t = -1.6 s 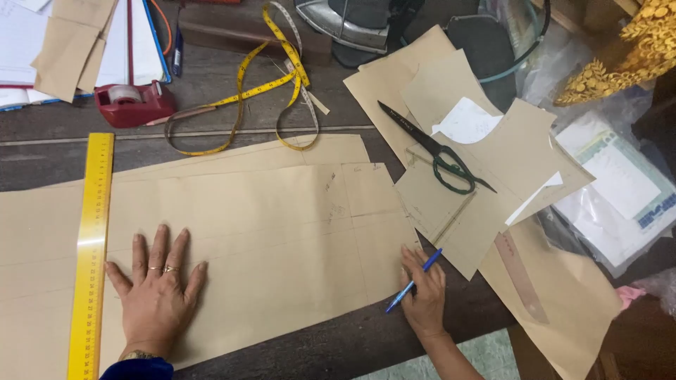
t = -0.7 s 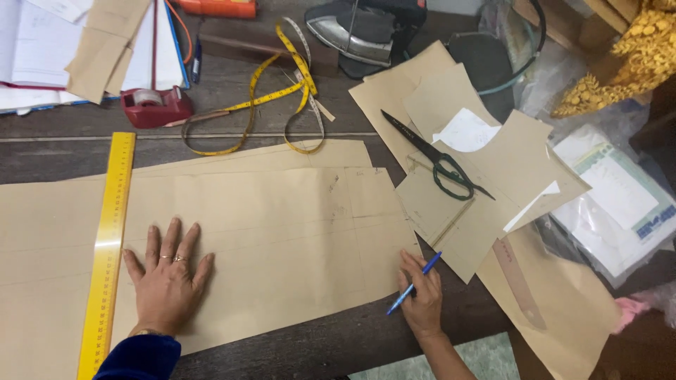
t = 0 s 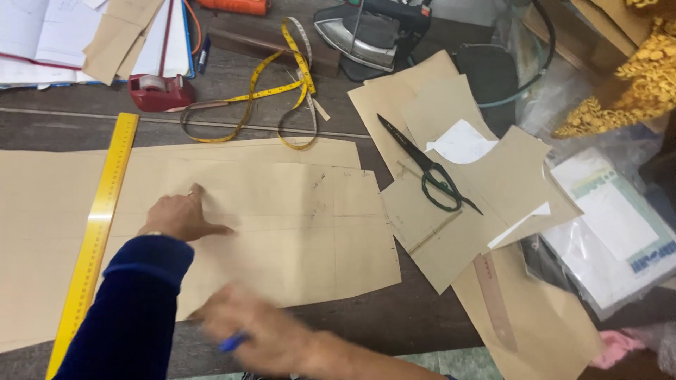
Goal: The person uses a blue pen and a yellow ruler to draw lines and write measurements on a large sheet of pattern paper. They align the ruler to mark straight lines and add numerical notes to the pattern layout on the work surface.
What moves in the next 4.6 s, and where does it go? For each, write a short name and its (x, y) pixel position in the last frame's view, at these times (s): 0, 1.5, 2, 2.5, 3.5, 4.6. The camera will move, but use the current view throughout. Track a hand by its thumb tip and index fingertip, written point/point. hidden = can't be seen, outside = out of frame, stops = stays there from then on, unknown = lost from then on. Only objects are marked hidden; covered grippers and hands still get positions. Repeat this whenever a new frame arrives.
blue pen: (235, 342) hidden (396, 199) (378, 168) (379, 161) (366, 171)
left hand: (235, 234)/(195, 199) (234, 243)/(195, 184) (252, 224)/(227, 198) (307, 229)/(298, 201) (319, 233)/(298, 197) (317, 232)/(295, 198)
right hand: (208, 326)/(193, 325) outside (411, 175)/(372, 208) (355, 167)/(352, 162) (357, 160)/(352, 163) (346, 173)/(341, 174)

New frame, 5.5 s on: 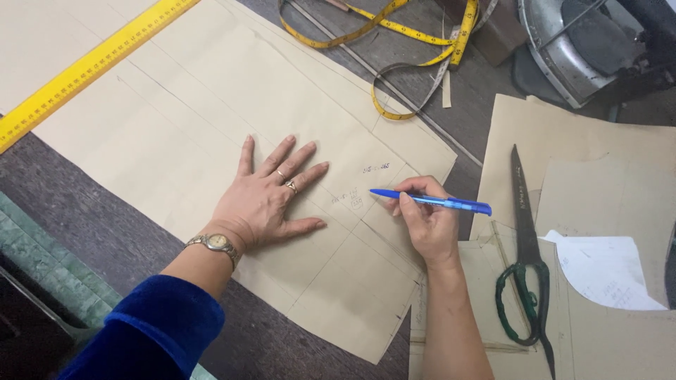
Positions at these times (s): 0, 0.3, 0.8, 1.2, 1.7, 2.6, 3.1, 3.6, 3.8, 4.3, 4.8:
blue pen: (431, 201) (425, 201) (422, 199) (419, 200) stops
right hand: (398, 189)/(392, 191) (392, 194)/(387, 193) (390, 194)/(385, 194) (387, 194)/(384, 192) (383, 192)/(381, 191) (379, 194)/(378, 192) (386, 197)/(384, 197) (388, 197)/(384, 199) (389, 197)/(384, 200) (385, 196)/(382, 195) (384, 193)/(381, 191)

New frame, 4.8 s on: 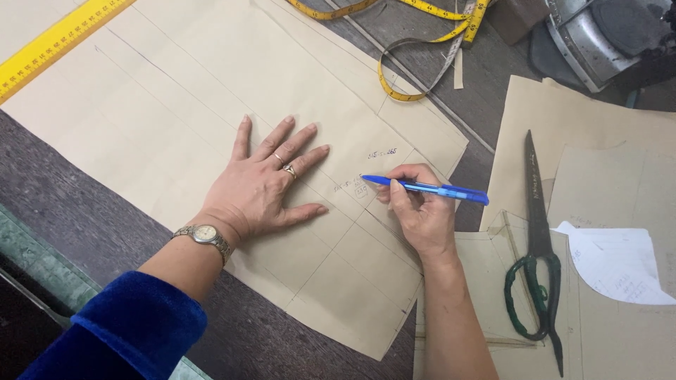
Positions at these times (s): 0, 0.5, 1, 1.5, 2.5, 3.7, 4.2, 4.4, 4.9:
blue pen: (426, 188) (424, 187) (426, 187) (431, 190) (429, 189) (454, 182) (446, 164) (444, 167) (450, 163)
left hand: (323, 211)/(328, 149) (323, 212)/(328, 149) (324, 210)/(329, 148) (325, 210)/(329, 148) (324, 210)/(328, 149) (327, 207)/(331, 146) (326, 204)/(330, 144) (324, 196)/(328, 138) (350, 162)/(349, 133)
right hand: (391, 180)/(387, 179) (390, 180)/(386, 177) (391, 181)/(387, 180) (393, 186)/(389, 187) (392, 186)/(388, 187) (411, 170)/(409, 166) (403, 163)/(402, 162) stops

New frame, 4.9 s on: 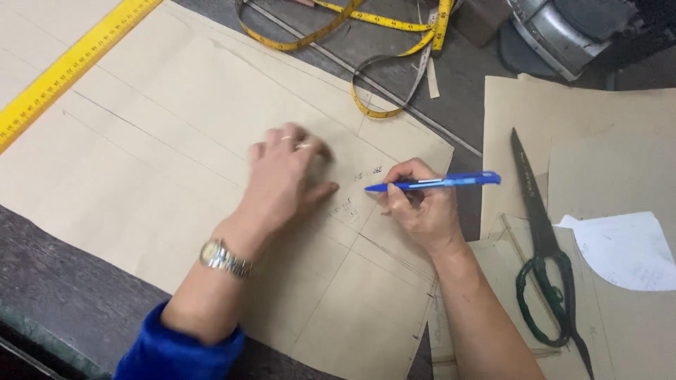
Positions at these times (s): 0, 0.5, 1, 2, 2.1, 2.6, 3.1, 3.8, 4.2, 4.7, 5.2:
blue pen: (433, 183) (435, 188) (433, 189) (431, 186) (432, 186) (431, 185) (432, 183) (434, 182) (434, 182) (434, 182) (516, 170)
yellow ruler: (68, 69) (68, 69) (68, 69) (68, 69) (68, 69) (68, 69) (68, 69) (68, 69) (68, 69) (68, 69) (53, 81)
left hand: (333, 193)/(328, 163) (352, 192)/(355, 178) stops
right hand: (388, 188)/(385, 186) (387, 190)/(385, 190) (385, 192)/(383, 192) (383, 189)/(382, 188) (385, 190)/(383, 190) (386, 186)/(384, 186) (384, 191)/(382, 190) (385, 189)/(383, 189) (386, 188)/(384, 188) (385, 188)/(385, 186) (470, 153)/(463, 154)

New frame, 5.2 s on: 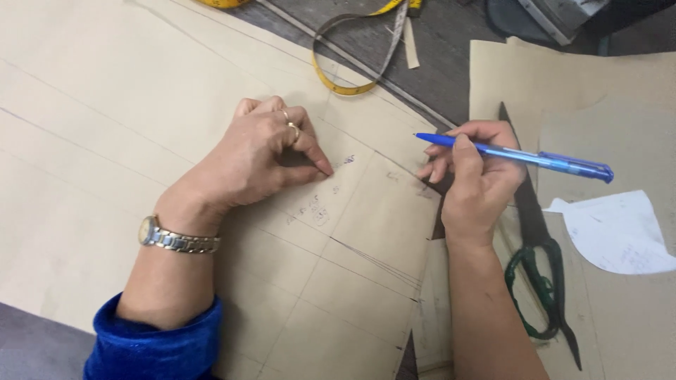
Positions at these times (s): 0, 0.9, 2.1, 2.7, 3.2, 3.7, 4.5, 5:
blue pen: (513, 154) (474, 145) (511, 140) (544, 157) (503, 215) (551, 196) (546, 193) (515, 202)
yellow ruler: outside outside (362, 313) (403, 361) outside (417, 371) (446, 348) (445, 353)
left hand: (321, 183)/(325, 171) outside (331, 348)/(321, 290) (362, 349)/(352, 291) (385, 345)/(366, 258) (400, 238)/(398, 185) (412, 256)/(407, 193) (414, 257)/(407, 192)
right hand: (460, 135)/(451, 136) (430, 136)/(427, 140) (470, 118)/(461, 122) (513, 131)/(498, 131) (470, 213)/(447, 204) (513, 183)/(491, 180) (497, 184)/(486, 182) (468, 210)/(460, 211)

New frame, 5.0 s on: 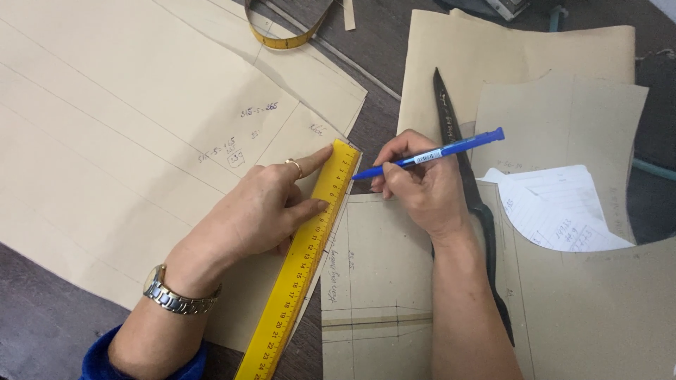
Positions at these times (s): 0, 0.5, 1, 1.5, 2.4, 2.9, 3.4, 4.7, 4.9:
blue pen: (428, 155) (431, 153) (432, 150) (423, 157) (433, 152) (398, 170) stops
yellow ruler: (299, 264) (299, 266) (297, 265) (296, 266) (292, 272) (287, 277) stops
right hand: (382, 161)/(376, 164) (387, 165)/(379, 169) (386, 160)/(380, 163) (376, 169)/(374, 168) (384, 164)/(377, 166) (360, 194)/(352, 192) (360, 193)/(353, 192) stops

